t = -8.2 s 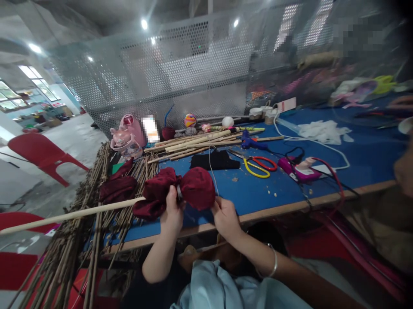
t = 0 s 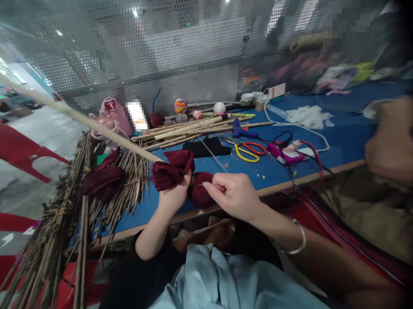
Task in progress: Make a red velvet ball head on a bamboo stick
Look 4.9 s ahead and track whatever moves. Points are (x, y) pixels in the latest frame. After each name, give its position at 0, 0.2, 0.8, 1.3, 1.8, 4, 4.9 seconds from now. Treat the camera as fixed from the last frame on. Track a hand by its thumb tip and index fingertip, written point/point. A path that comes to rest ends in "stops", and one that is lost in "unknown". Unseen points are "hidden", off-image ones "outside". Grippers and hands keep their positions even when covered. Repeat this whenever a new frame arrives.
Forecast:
bamboo stick with red velvet ball head: (174, 170) (186, 176) (194, 173) (193, 177) (192, 154) (200, 191) (197, 196)
thin grey string: (197, 184) (203, 185) (198, 177) (195, 180) (199, 162) (196, 157) (197, 151)
left hand: (192, 173)/(193, 171) (197, 178)/(199, 181) (195, 169)/(192, 165) (186, 184)/(191, 186) (195, 163)/(196, 166) (198, 162)/(201, 177) (206, 159)/(206, 144)
right hand: (206, 186)/(223, 197) (208, 182)/(225, 186) (201, 171)/(205, 173) (202, 170)/(208, 177) (197, 151)/(205, 155) (201, 172)/(201, 170) (190, 174)/(184, 173)

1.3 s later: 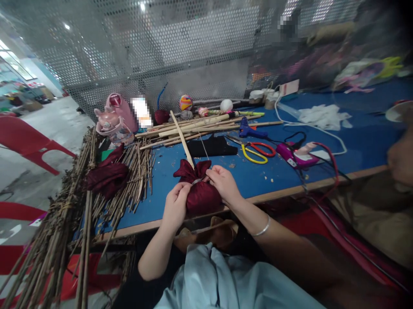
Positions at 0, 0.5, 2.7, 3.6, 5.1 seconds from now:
bamboo stick with red velvet ball head: (197, 178) (196, 153) (203, 191) (200, 197) (201, 196)
thin grey string: (199, 180) (204, 162) (201, 157) (202, 151) (193, 159)
left hand: (189, 184)/(195, 187) (200, 163)/(200, 166) (203, 162)/(205, 178) (211, 160)/(212, 144) (191, 174)/(188, 158)
right hand: (206, 171)/(212, 178) (202, 151)/(210, 155) (205, 172)/(205, 170) (193, 175)/(188, 173) (187, 165)/(191, 175)

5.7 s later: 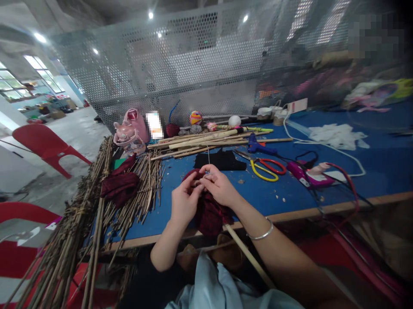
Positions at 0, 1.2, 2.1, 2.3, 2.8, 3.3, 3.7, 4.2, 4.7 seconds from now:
thin grey string: (206, 174) (204, 179) (197, 185) (198, 185) (196, 180) (196, 180) (199, 185) (201, 188) (202, 182)
left hand: (203, 185)/(198, 172) (200, 185)/(203, 190) (182, 190)/(180, 200) (190, 177)/(183, 189) (191, 165)/(186, 179) (187, 162)/(184, 176) (180, 168)/(171, 168) (186, 191)/(187, 186) (189, 181)/(192, 187)
right hand: (201, 179)/(198, 180) (202, 188)/(204, 193) (221, 186)/(220, 190) (211, 174)/(212, 180) (208, 170)/(215, 177) (211, 172)/(219, 180) (211, 176)/(217, 182) (214, 177)/(217, 185) (210, 184)/(208, 177)

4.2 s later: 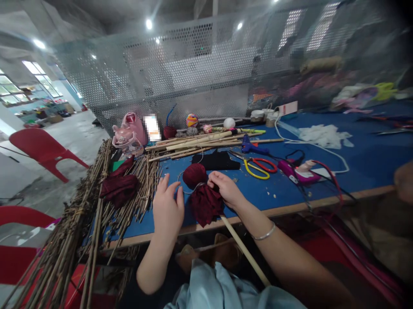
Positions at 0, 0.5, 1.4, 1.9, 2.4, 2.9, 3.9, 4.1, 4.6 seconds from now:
thin grey string: (197, 185) (197, 180) (202, 175) (202, 177) (203, 184) (203, 178) (203, 184) stops
left hand: (182, 188)/(183, 183) (185, 179)/(188, 185) (201, 185)/(206, 170) (202, 183)/(201, 169) (201, 184)/(202, 174) (203, 180)/(204, 171) (190, 179)/(190, 189) (189, 179)/(190, 189) (199, 187)/(200, 194)
right hand: (209, 175)/(212, 182) (205, 181)/(203, 175) (206, 174)/(207, 183) (204, 176)/(201, 179) (205, 184)/(204, 184) (204, 177)/(206, 180) (223, 155)/(229, 168) (221, 154)/(227, 168) (217, 164)/(222, 173)

